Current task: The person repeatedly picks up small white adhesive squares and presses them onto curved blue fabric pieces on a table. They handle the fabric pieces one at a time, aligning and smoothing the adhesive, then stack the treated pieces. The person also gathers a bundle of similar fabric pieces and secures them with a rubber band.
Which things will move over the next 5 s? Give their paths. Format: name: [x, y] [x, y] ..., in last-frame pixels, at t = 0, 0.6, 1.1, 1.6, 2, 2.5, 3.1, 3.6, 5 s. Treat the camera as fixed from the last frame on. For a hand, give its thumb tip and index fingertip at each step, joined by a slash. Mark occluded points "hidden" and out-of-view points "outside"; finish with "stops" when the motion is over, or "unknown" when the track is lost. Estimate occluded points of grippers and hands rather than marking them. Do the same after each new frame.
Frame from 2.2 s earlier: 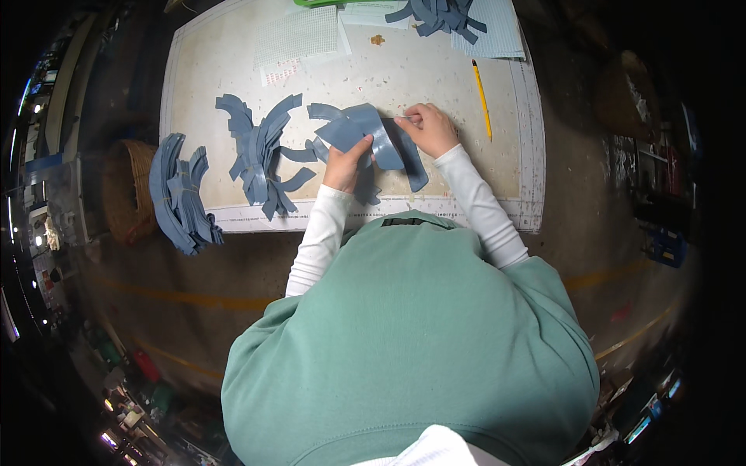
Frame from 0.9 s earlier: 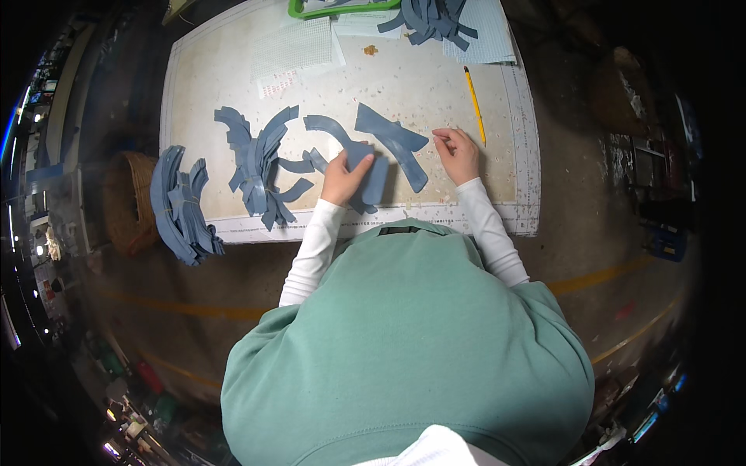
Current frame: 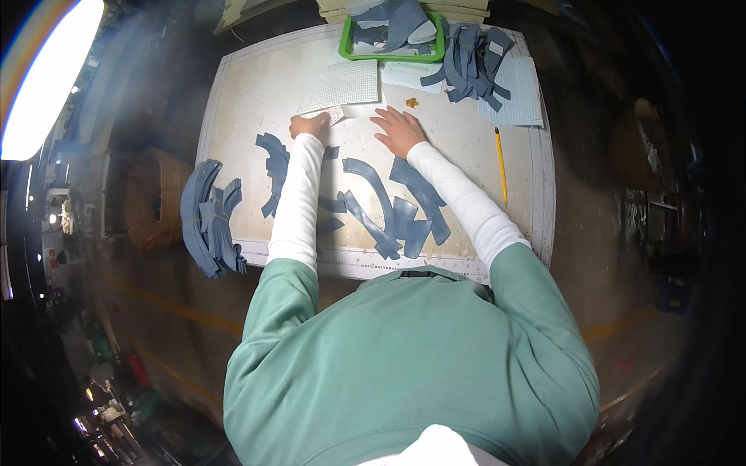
long flared blue fabric piece: [434, 216] [434, 216] [434, 216] [434, 216] [434, 216] [434, 216] [434, 216] [433, 222] [367, 216]
red and white sticker sheet: [330, 116] [359, 116] [359, 119] [361, 118] [362, 117] [363, 119] [365, 125] stops
left hand: [324, 117]/[303, 121] [356, 123]/[354, 120] [364, 128]/[355, 123] [366, 126]/[359, 119] [370, 130]/[360, 121] [371, 130]/[354, 123] [395, 212]/[388, 207] [407, 220]/[400, 218] [356, 206]/[369, 203]
right hand: [379, 136]/[375, 118] [375, 117]/[374, 114] [369, 125]/[374, 123] [374, 120]/[376, 118] [376, 127]/[379, 123] [377, 123]/[382, 122] [443, 212]/[447, 208] [432, 230]/[437, 214] [437, 185]/[438, 175]

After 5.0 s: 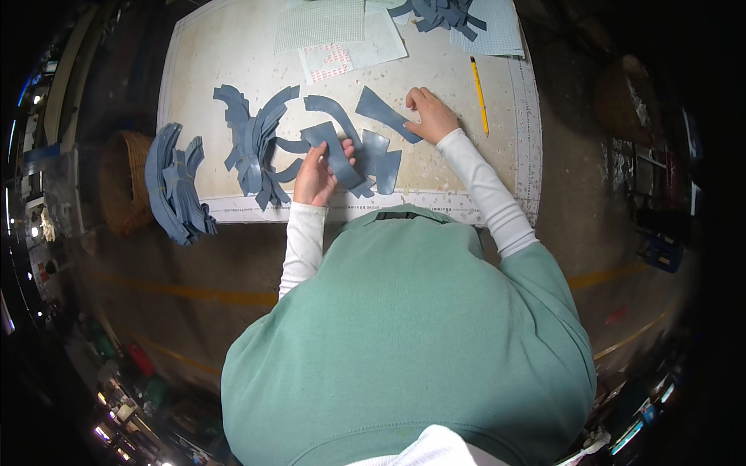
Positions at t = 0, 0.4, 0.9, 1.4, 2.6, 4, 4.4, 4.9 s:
long flared blue fabric piece: [388, 115] [387, 116] [428, 142] [398, 141] [337, 123] hidden hidden hidden
long flared blue fabric piece: [335, 154] [339, 152] [386, 153] [326, 150] hidden hidden hidden hidden
bunch of curved blue fabric strips: [346, 122] [346, 122] [346, 122] [346, 122] [345, 139] [236, 75] outside [243, 16]
left hand: [322, 145]/[337, 141] [329, 147]/[339, 139] [388, 168]/[372, 142] [342, 160]/[316, 154] [349, 138]/[335, 139] [234, 59]/[240, 61] outside [246, 18]/[231, 16]
right hand: [410, 118]/[410, 107] [390, 125]/[392, 103] [429, 138]/[431, 124] [405, 138]/[406, 122] [359, 140]/[354, 123] [368, 95]/[362, 89] stops

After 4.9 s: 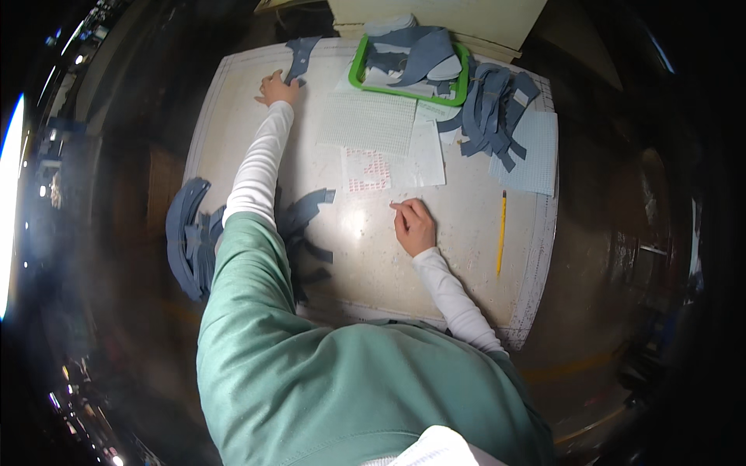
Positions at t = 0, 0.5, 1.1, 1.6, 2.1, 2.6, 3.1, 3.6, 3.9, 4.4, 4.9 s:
yellow pen: [502, 234] [502, 234] [502, 234] [502, 234] [502, 234] [502, 234] [502, 234] [502, 234] [502, 234] [514, 214] [516, 225]
bunch of curved blue fabric strips: hidden [280, 255] [364, 281] [388, 276] [305, 230] [392, 257] stops
pair of narrow blue fabric strips: hidden hidden hidden hidden hidden [413, 243] [430, 267] [438, 282] stops
wide flared blue fabric pieces: hidden hidden hidden hidden hidden hidden [393, 247] [397, 249] [394, 239] [391, 243] [379, 220]
rubber band: hidden hidden [364, 240] [393, 243] [381, 211] [369, 179] stops
left hand: [294, 82]/[279, 74] [287, 240]/[266, 236] [342, 249]/[368, 246] [385, 244]/[396, 245] [300, 196]/[315, 192] [363, 246]/[359, 238] [392, 249]/[375, 247] [394, 248]/[386, 245] [392, 242]/[381, 231] [381, 230]/[376, 228] [381, 227]/[363, 224]
right hand: [400, 215]/[395, 208] [401, 205]/[395, 200] [383, 263]/[377, 259] [393, 272]/[394, 258] [382, 313]/[387, 308] [430, 226]/[430, 215] [417, 255]/[419, 237] [402, 247]/[409, 232] [406, 248]/[413, 228] [506, 224]/[514, 210] [399, 246]/[407, 234]

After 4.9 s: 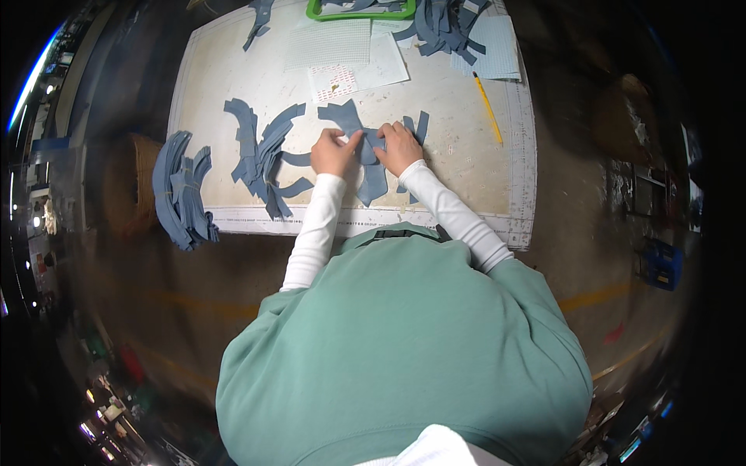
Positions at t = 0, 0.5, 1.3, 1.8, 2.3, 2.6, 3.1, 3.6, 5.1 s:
wide flared blue fabric pieces: [353, 128] [320, 151] [354, 158] [328, 150] [388, 146] [407, 153] [431, 164] [420, 159] [431, 144]
small tapered blue fabric piece: hidden hidden hidden [381, 148] [420, 138] [467, 131] [447, 160] [454, 128] [467, 120]
left hand: [357, 135]/[339, 137] [311, 138]/[313, 129] [350, 160]/[347, 136] [325, 151]/[332, 136] [399, 155]/[392, 135] [419, 166]/[416, 140] [438, 176]/[435, 153] [425, 164]/[425, 146] [428, 149]/[427, 123]
right hand: [378, 150]/[383, 136] [373, 156]/[370, 126] [377, 138]/[377, 126] [375, 149]/[382, 136] [418, 135]/[420, 133] [470, 130]/[471, 127] [461, 162]/[462, 143] [463, 132]/[466, 130] [445, 143]/[448, 129]

